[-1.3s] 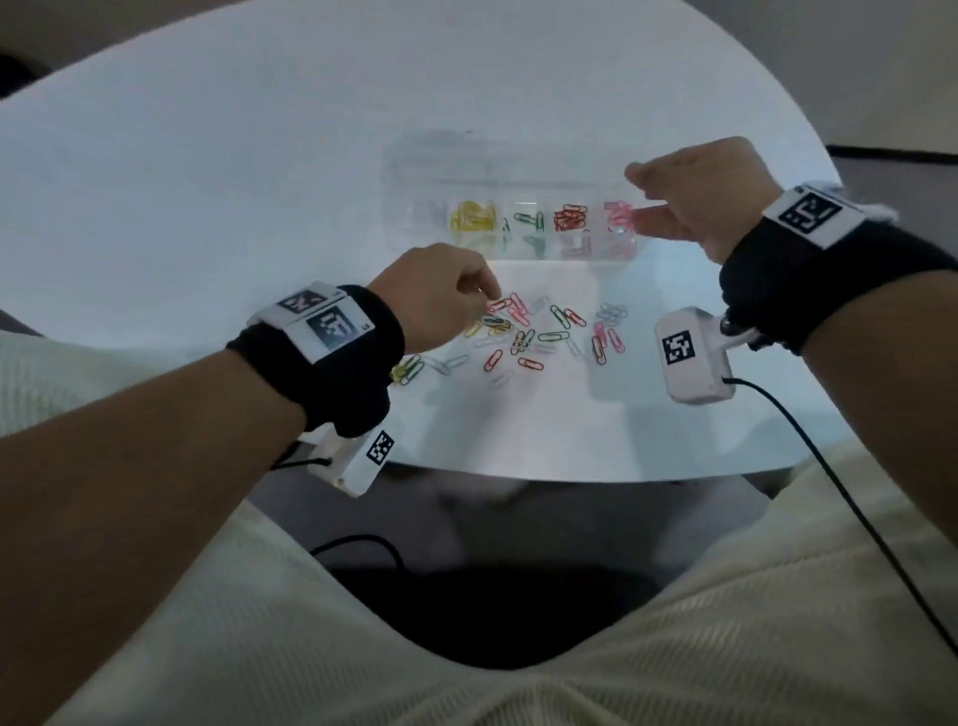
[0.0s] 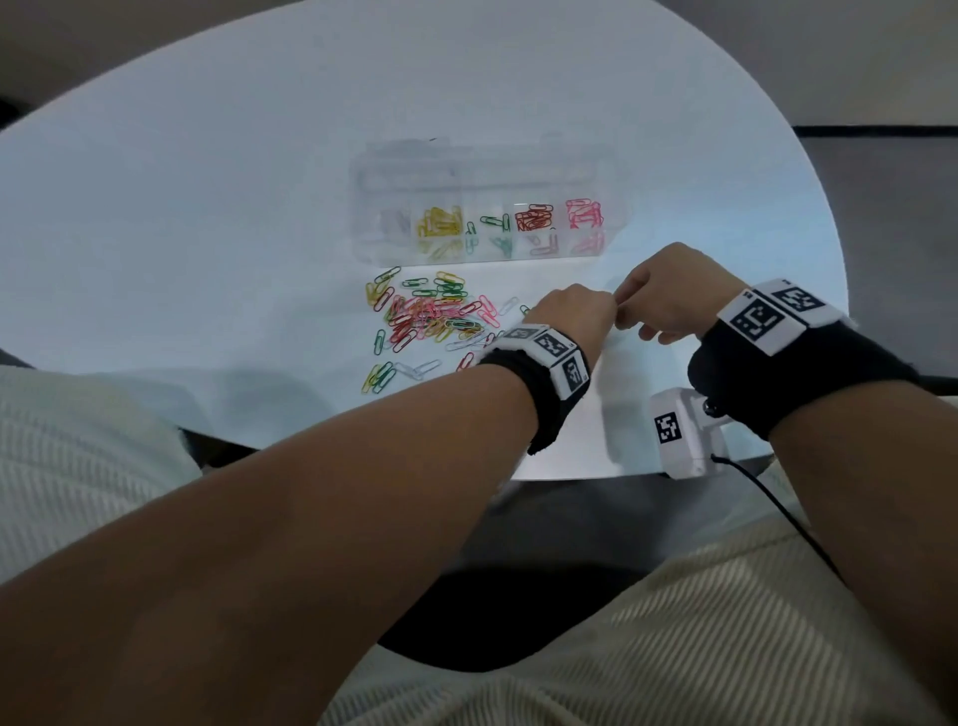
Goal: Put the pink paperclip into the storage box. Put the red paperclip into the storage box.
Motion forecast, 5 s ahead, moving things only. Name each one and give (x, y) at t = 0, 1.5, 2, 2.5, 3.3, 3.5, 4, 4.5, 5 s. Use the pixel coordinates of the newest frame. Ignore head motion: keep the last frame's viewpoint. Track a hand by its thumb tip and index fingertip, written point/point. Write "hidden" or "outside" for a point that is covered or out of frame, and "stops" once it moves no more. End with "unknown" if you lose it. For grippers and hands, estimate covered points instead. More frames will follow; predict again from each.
pink paperclip: hidden hidden hidden (581, 264) (583, 255) (614, 218) hidden hidden hidden
left hand: (580, 329)/(587, 319) (469, 294)/(468, 302) (517, 306)/(499, 294) (501, 315)/(501, 313) (480, 279)/(475, 293) (505, 249)/(486, 264) (547, 164)/(575, 176) (613, 132)/(615, 151) (553, 303)/(562, 288)
right hand: (624, 318)/(615, 321) (477, 301)/(477, 293) (533, 282)/(535, 297) (584, 259)/(588, 254) (574, 226)/(557, 227) (606, 187)/(591, 185) (625, 123)/(614, 160) (651, 217)/(630, 216) (561, 370)/(568, 358)

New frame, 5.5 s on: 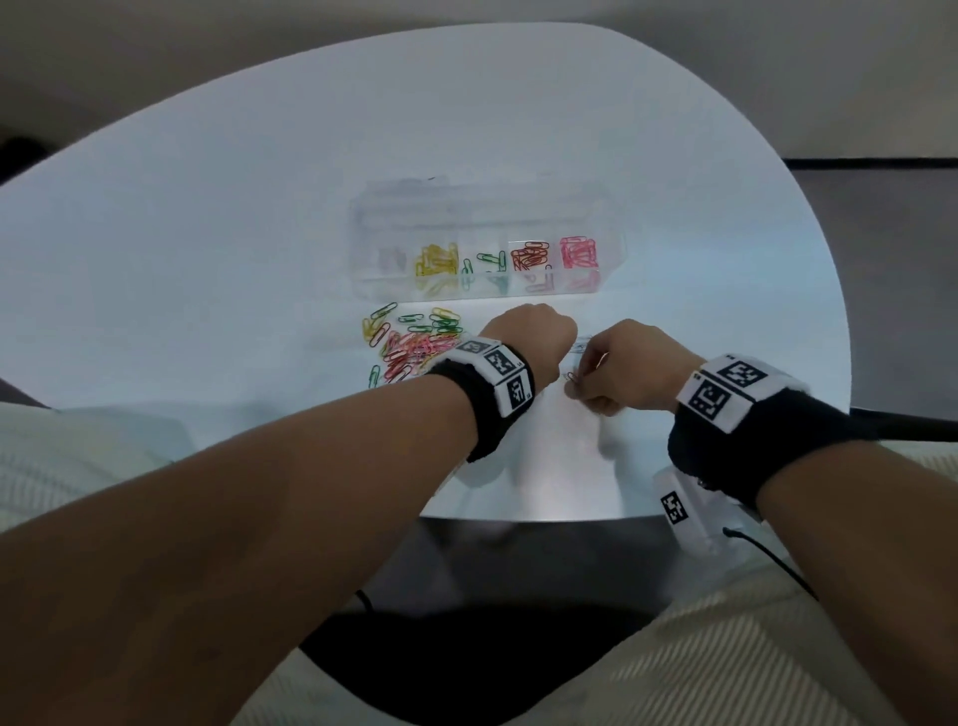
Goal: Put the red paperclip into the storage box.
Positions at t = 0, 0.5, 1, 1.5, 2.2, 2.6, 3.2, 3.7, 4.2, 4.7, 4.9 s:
left hand: (546, 351)/(548, 342) (444, 296)/(449, 317) (459, 390)/(448, 383) (461, 377)/(444, 392) (464, 232)/(479, 236) (525, 160)/(529, 190) (450, 319)/(461, 323) (400, 366)/(393, 366) (471, 385)/(463, 379) (455, 376)/(469, 353) (472, 373)/(487, 362)
right hand: (574, 390)/(588, 391) (528, 334)/(539, 374) (500, 409)/(509, 406) (496, 404)/(514, 407) (566, 223)/(549, 221) (557, 163)/(557, 195) (495, 340)/(485, 341) (453, 359)/(462, 362) (487, 348)/(480, 357) (519, 345)/(503, 327) (536, 357)/(510, 356)

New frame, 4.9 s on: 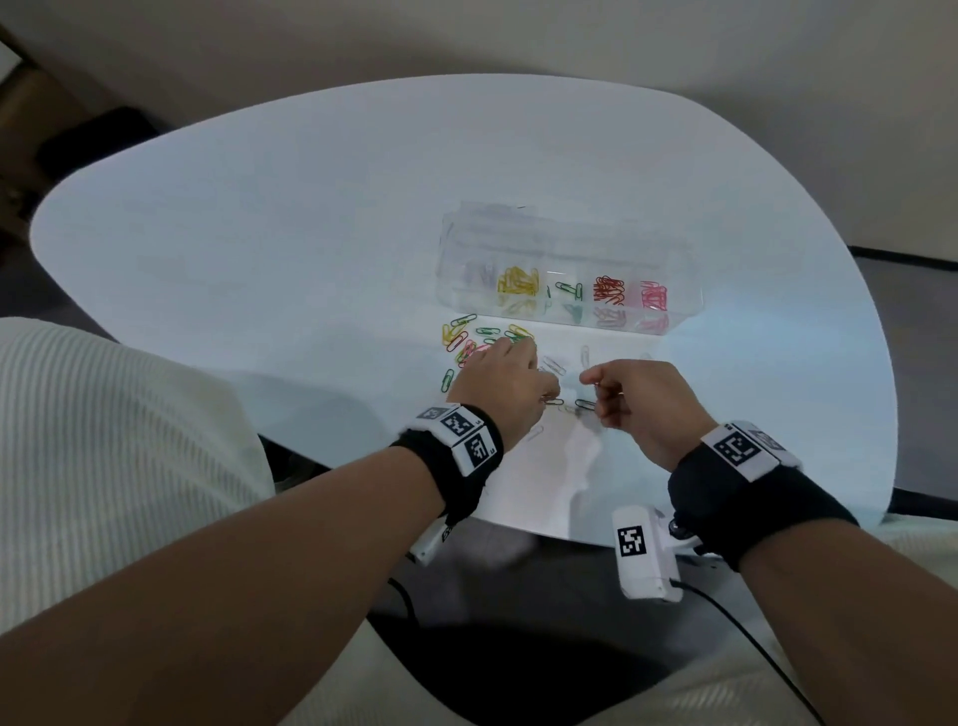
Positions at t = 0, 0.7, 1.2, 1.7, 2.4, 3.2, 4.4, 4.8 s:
left hand: (545, 392)/(558, 384) (517, 388)/(515, 400) (524, 357)/(527, 328) (446, 330)/(458, 351) (459, 377)/(456, 375) (476, 395)/(468, 384) (401, 321)/(397, 311) (436, 326)/(427, 330)
right hand: (609, 386)/(585, 382) (613, 396)/(600, 394) (552, 350)/(528, 346) (552, 380)/(536, 375) (543, 375)/(546, 380) (538, 378)/(554, 379) (462, 352)/(487, 369) (488, 361)/(491, 368)

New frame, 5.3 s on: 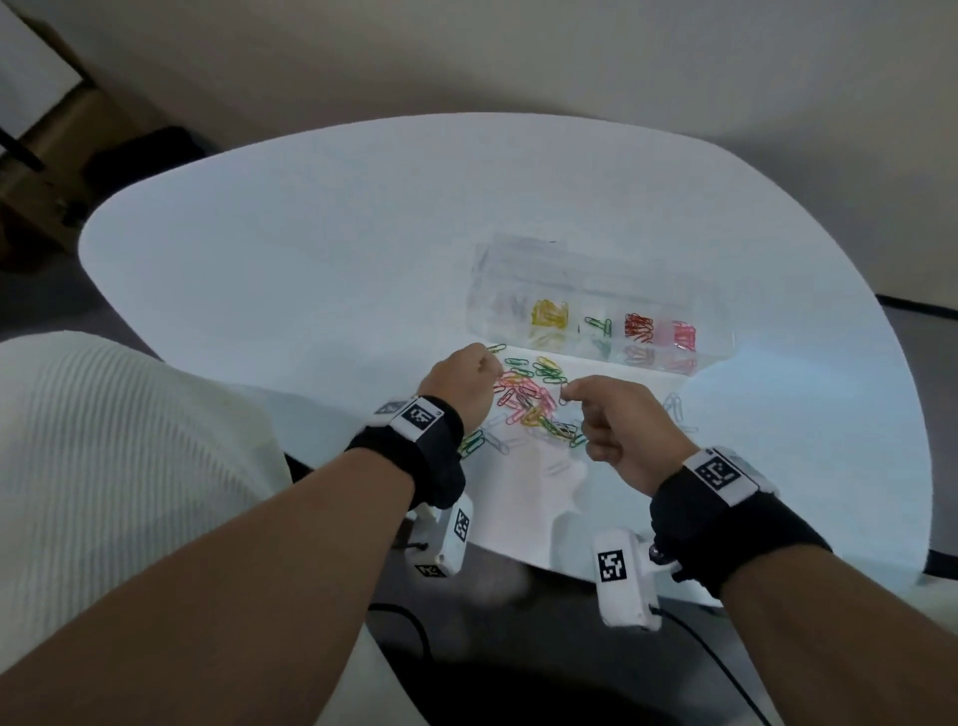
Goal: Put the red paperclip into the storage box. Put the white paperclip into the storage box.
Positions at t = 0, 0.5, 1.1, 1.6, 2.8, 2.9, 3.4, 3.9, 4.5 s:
left hand: (490, 359)/(503, 380) (566, 349)/(548, 360) (636, 287)/(649, 301) (678, 270)/(674, 282) (615, 397)/(622, 385) (615, 400)/(620, 388) (630, 413)/(640, 423) (660, 414)/(649, 403) (652, 418)/(644, 411)
right hand: (570, 395)/(579, 403) (648, 349)/(645, 358) (689, 256)/(665, 288) (755, 284)/(731, 292) (672, 450)/(693, 449) (678, 438)/(692, 451) (697, 394)/(695, 405) (681, 430)/(684, 435) (721, 413)/(737, 413)

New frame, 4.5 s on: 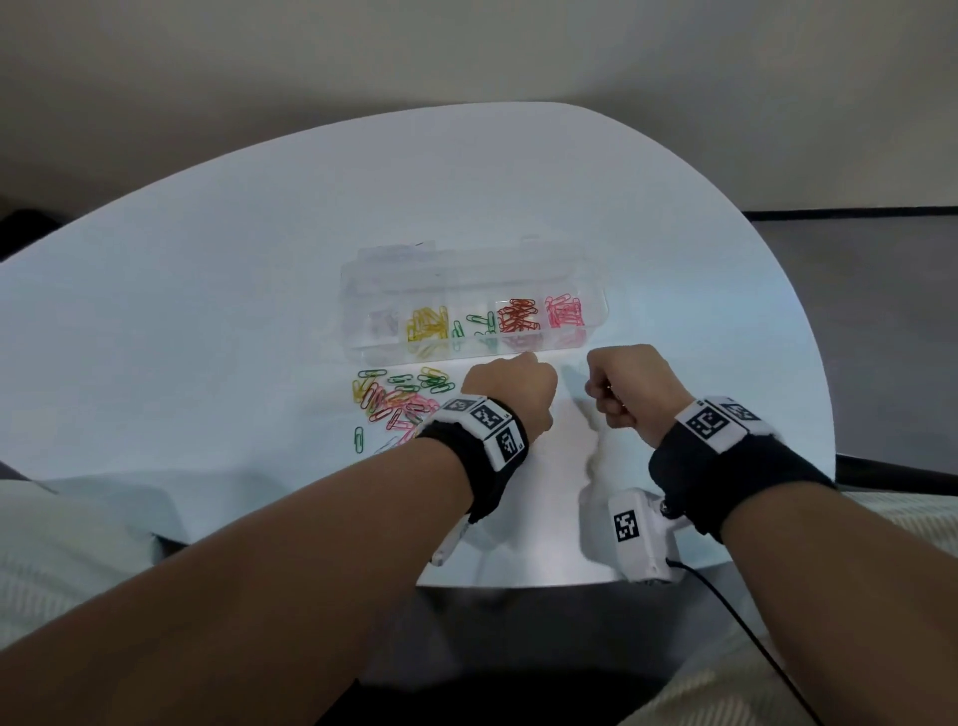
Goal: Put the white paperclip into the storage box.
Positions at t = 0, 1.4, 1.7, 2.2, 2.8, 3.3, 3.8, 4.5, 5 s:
left hand: (543, 401)/(536, 396) (341, 338)/(371, 350) (321, 285)/(343, 298) (312, 249)/(334, 292) (377, 306)/(396, 305) (451, 470)/(455, 453) (465, 486)/(480, 471) (412, 428)/(414, 451) (438, 446)/(445, 434)
right hand: (603, 382)/(613, 380) (530, 381)/(523, 390) (417, 346)/(421, 325) (337, 245)/(362, 270) (449, 351)/(437, 359) (513, 442)/(507, 449) (502, 465)/(504, 461) (497, 486)/(507, 480) (480, 500)/(509, 475)

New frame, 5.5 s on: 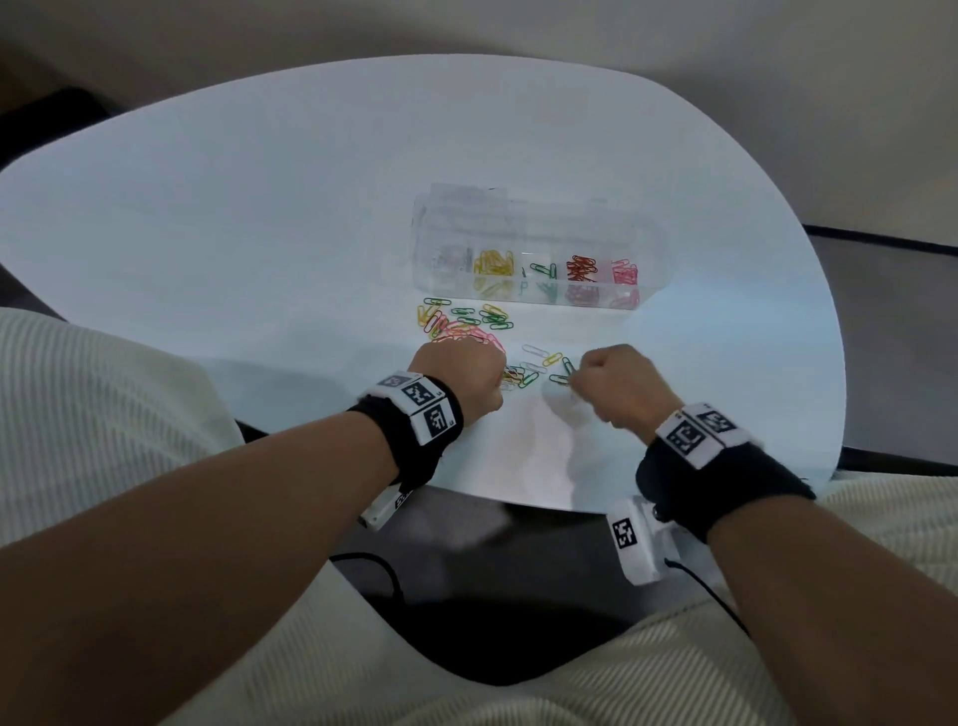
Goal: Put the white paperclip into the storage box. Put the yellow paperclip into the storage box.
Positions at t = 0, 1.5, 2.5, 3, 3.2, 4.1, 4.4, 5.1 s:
white paperclip: hidden (489, 405) (489, 405) hidden hidden (520, 407) (580, 362) hidden
left hand: (493, 383)/(490, 382) (442, 246)/(458, 284) (456, 211)/(478, 200) (504, 402)/(489, 390) (499, 420)/(486, 397) (499, 402)/(504, 388) (455, 370)/(468, 363) (475, 374)/(476, 373)
right hand: (579, 385)/(587, 397) (520, 289)/(525, 294) (574, 211)/(561, 212) (512, 396)/(501, 382) (514, 403)/(492, 403) (553, 406)/(533, 411) (582, 351)/(581, 355) (533, 350)/(538, 351)

